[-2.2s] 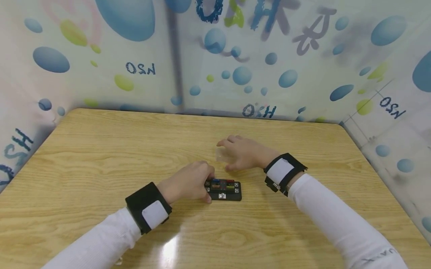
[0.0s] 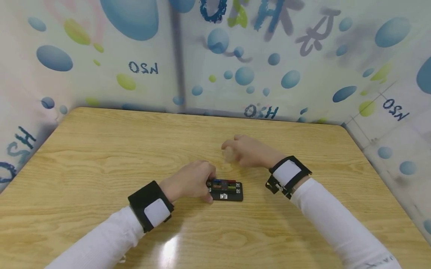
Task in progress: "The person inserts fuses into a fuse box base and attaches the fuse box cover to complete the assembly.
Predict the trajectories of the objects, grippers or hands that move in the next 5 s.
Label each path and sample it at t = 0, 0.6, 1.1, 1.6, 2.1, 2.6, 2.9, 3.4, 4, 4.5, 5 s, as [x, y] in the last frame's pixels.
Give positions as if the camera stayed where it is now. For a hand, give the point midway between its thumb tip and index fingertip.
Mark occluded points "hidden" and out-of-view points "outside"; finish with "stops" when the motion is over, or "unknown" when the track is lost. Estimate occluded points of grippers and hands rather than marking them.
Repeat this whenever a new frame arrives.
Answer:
clear plastic fuse box cover: [231, 155] [237, 147] [245, 141] [241, 145] [235, 153] [229, 173] [226, 179] [224, 181] [221, 184] stops
right hand: [227, 154] [231, 146] [235, 141] [232, 146] [226, 153] [225, 175] [222, 180] [221, 184] stops

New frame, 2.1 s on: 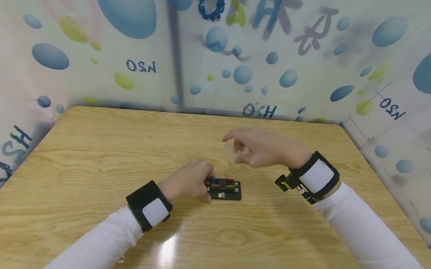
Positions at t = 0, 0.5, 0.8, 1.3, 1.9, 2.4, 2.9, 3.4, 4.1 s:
clear plastic fuse box cover: [234, 152] [227, 172] [225, 178] [222, 180] [220, 183] [220, 185] [220, 185] [219, 185] hidden
right hand: [225, 152] [224, 174] [221, 179] [219, 183] [215, 184] stops

